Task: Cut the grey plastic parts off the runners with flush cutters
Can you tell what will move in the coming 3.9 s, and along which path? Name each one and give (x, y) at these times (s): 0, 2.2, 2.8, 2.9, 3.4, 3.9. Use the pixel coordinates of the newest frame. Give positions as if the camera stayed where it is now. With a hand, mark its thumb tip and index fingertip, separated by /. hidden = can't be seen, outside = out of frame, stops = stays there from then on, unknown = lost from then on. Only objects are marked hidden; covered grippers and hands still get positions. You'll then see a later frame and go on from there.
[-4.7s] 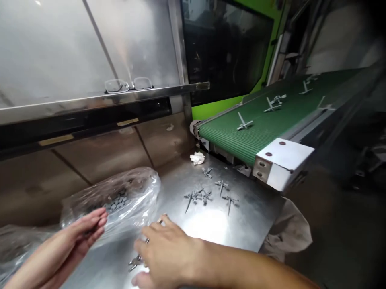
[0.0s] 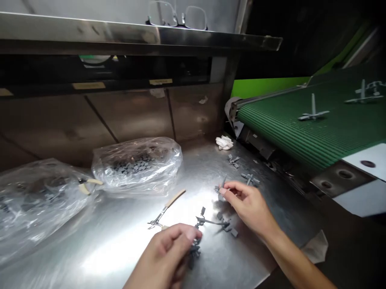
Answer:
grey plastic runner: (221, 189) (212, 202) stops
grey plastic runner: (250, 178) hidden (197, 248) (193, 251) (197, 248) (222, 197)
left hand: (203, 230)/(207, 246) (182, 231)/(194, 232) (176, 251)/(186, 265) (174, 250)/(186, 271) (179, 254)/(181, 283) (177, 254)/(188, 252)

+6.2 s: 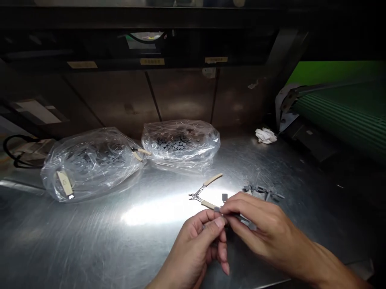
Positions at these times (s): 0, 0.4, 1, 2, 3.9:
grey plastic runner: (228, 211) (227, 213) (235, 217) (231, 230) hidden
left hand: (226, 214)/(225, 232) (222, 213)/(221, 235) (229, 217)/(226, 236) (221, 212)/(231, 254) unknown
right hand: (233, 218)/(222, 222) (236, 218)/(225, 214) (233, 219)/(232, 217) (226, 221)/(231, 242) (345, 125)/(330, 130)

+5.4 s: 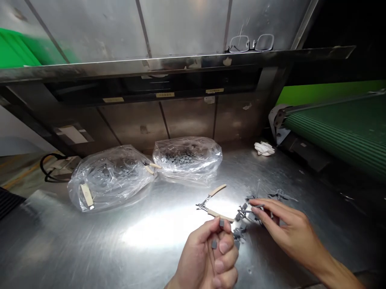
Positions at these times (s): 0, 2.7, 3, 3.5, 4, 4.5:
grey plastic runner: (253, 209) (241, 248) (243, 249) (241, 243) (245, 247) (246, 245)
left hand: (222, 217)/(230, 228) (224, 232)/(230, 258) (226, 240)/(234, 264) (227, 241)/(232, 261) (229, 241)/(233, 256) (242, 245)/(240, 263)

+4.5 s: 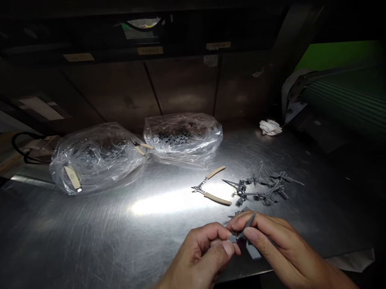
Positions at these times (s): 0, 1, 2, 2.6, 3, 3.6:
grey plastic runner: (244, 236) (244, 244) (242, 244) (239, 241) (247, 247) (252, 243)
left hand: (240, 238)/(236, 254) (241, 241)/(234, 257) (234, 238)/(242, 262) (233, 235)/(240, 258) (240, 249)/(242, 269) (239, 238)/(249, 255)
right hand: (245, 233)/(229, 232) (250, 246)/(233, 246) (249, 249)/(234, 252) (248, 248)/(234, 250) (251, 247)/(239, 258) (255, 241)/(248, 256)

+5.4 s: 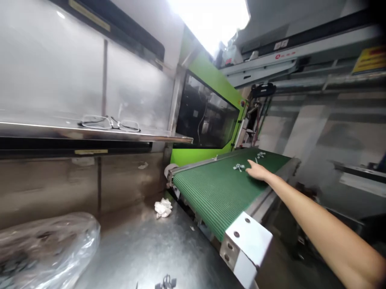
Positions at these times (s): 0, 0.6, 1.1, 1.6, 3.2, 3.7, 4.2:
right hand: (240, 163)/(242, 158) (235, 169)/(235, 168) unknown

